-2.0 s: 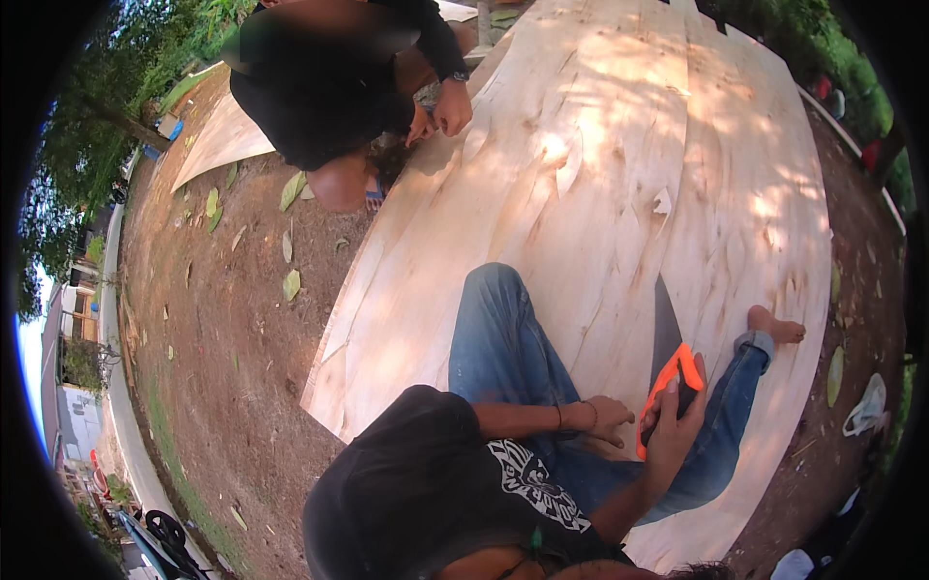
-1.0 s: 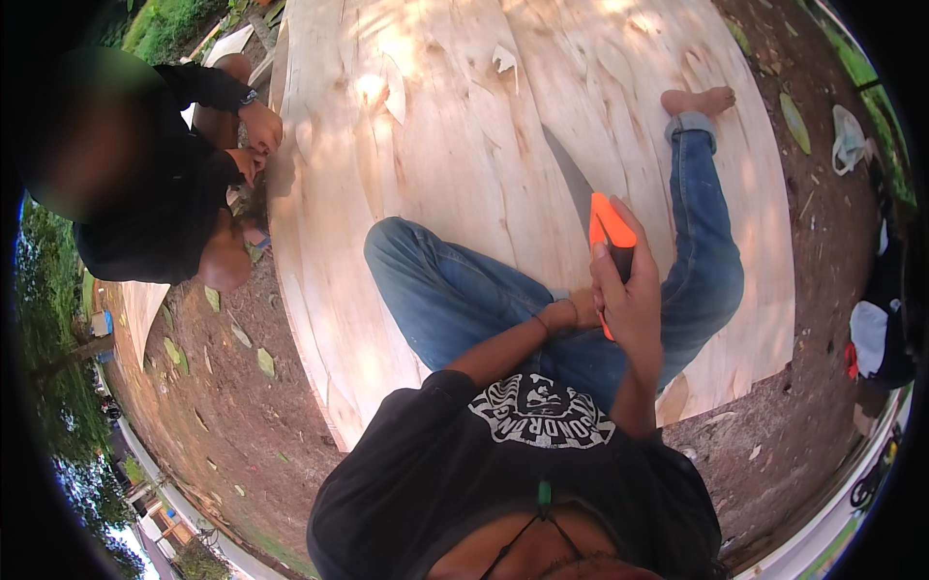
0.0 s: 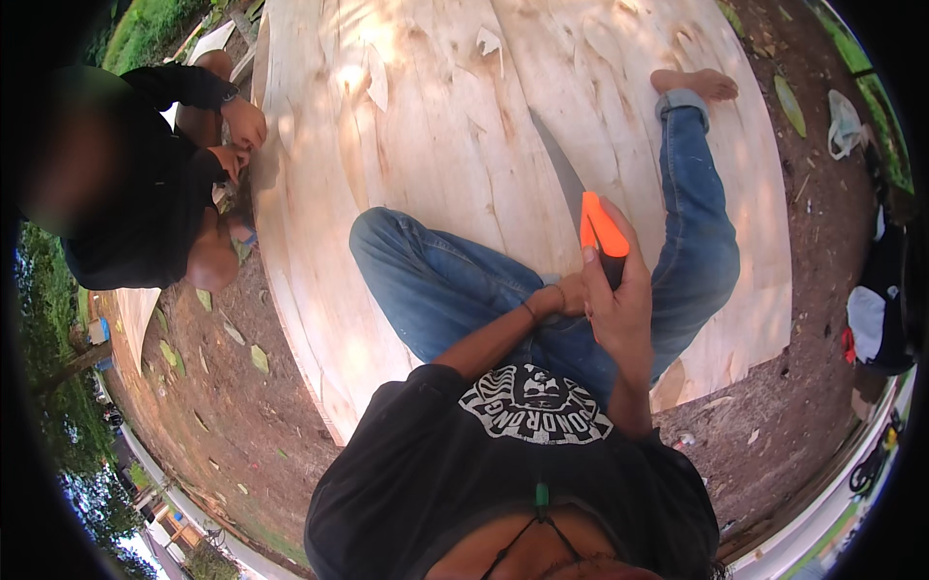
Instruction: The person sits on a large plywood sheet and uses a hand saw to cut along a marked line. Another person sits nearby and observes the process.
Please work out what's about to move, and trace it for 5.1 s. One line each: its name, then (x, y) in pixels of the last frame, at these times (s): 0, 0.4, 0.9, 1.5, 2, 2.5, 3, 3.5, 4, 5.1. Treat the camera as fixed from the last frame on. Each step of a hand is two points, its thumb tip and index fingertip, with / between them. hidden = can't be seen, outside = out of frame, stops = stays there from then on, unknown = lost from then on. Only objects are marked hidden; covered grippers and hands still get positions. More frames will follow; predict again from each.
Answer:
hand saw with orange handle: (588, 207) (584, 202) (581, 200) (583, 212) (582, 213) (589, 219) (571, 204) (581, 229) (580, 227) (596, 222)
left hand: (614, 299)/(609, 293) (614, 304)/(610, 298) (537, 190)/(516, 149) (519, 174)/(511, 96) (523, 173)/(523, 96) (516, 173)/(518, 102) (510, 171)/(524, 102) (509, 172)/(522, 104) (510, 172)/(523, 105) (496, 169)/(491, 149)
right hand: (587, 249)/(603, 201) (585, 245)/(598, 198) (590, 231)/(599, 188) (589, 250)/(604, 202) (586, 253)/(601, 205) (597, 272)/(607, 231) (575, 264)/(583, 222) (586, 281)/(596, 231) (590, 280)/(598, 228) (601, 262)/(607, 237)

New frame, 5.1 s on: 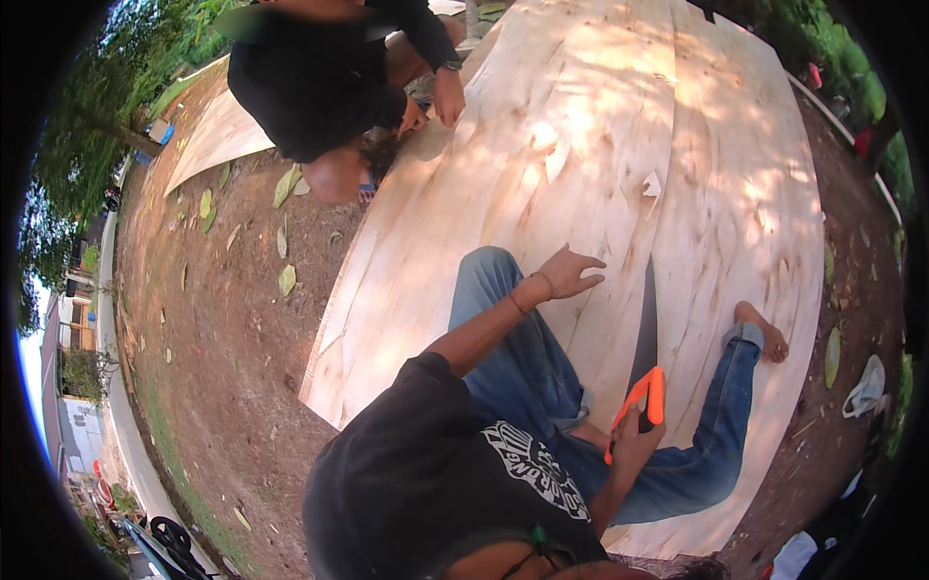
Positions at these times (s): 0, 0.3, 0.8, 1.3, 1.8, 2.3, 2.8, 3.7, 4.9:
hand saw with orange handle: (646, 371) (640, 352) (660, 334) (674, 322) (671, 324) (674, 317) (673, 306) (656, 329) (646, 335)
left hand: (596, 286)/(601, 268) (436, 293)/(426, 278) (457, 343)/(442, 315) (446, 347)/(437, 317) (436, 345)/(434, 317) unknown
right hand: (632, 402)/(645, 387) (626, 378)/(635, 366) (668, 356)/(671, 360) (689, 326)/(689, 341) (679, 326)/(678, 351) (683, 314)/(678, 325) (697, 300)/(708, 286) (667, 331)/(672, 321) (635, 348)/(652, 331)

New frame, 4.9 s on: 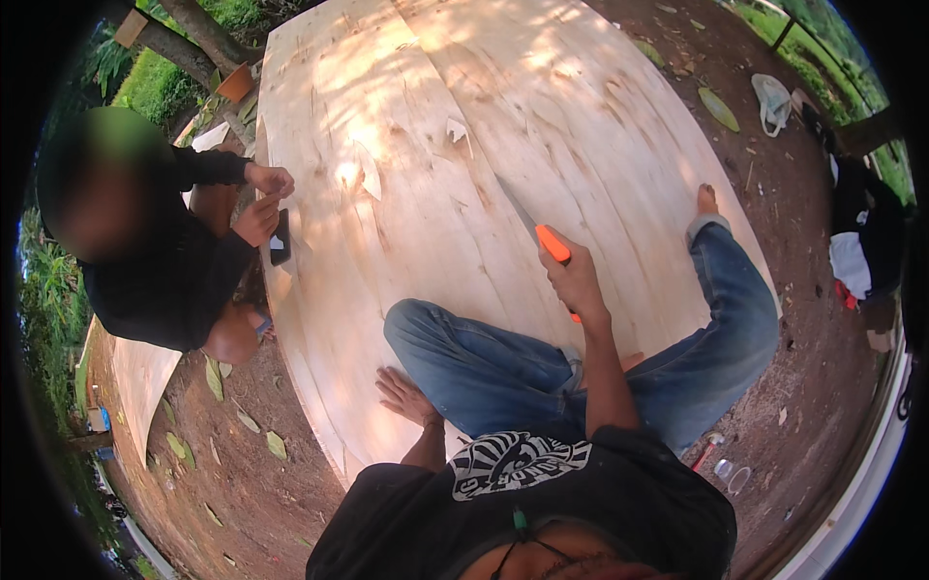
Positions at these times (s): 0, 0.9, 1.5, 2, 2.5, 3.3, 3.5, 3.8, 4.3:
hand saw with orange handle: (541, 235) (557, 267) (566, 269) (560, 269) (554, 254) (552, 253) (554, 274) (545, 250) (553, 271)
right hand: (541, 251)/(544, 227) (567, 298)/(569, 271) (576, 296)/(575, 272) (567, 301)/(569, 270) (565, 284)/(566, 261) (566, 274)/(564, 251) (566, 290)/(566, 263) (555, 278)/(556, 254) (564, 300)/(565, 271)

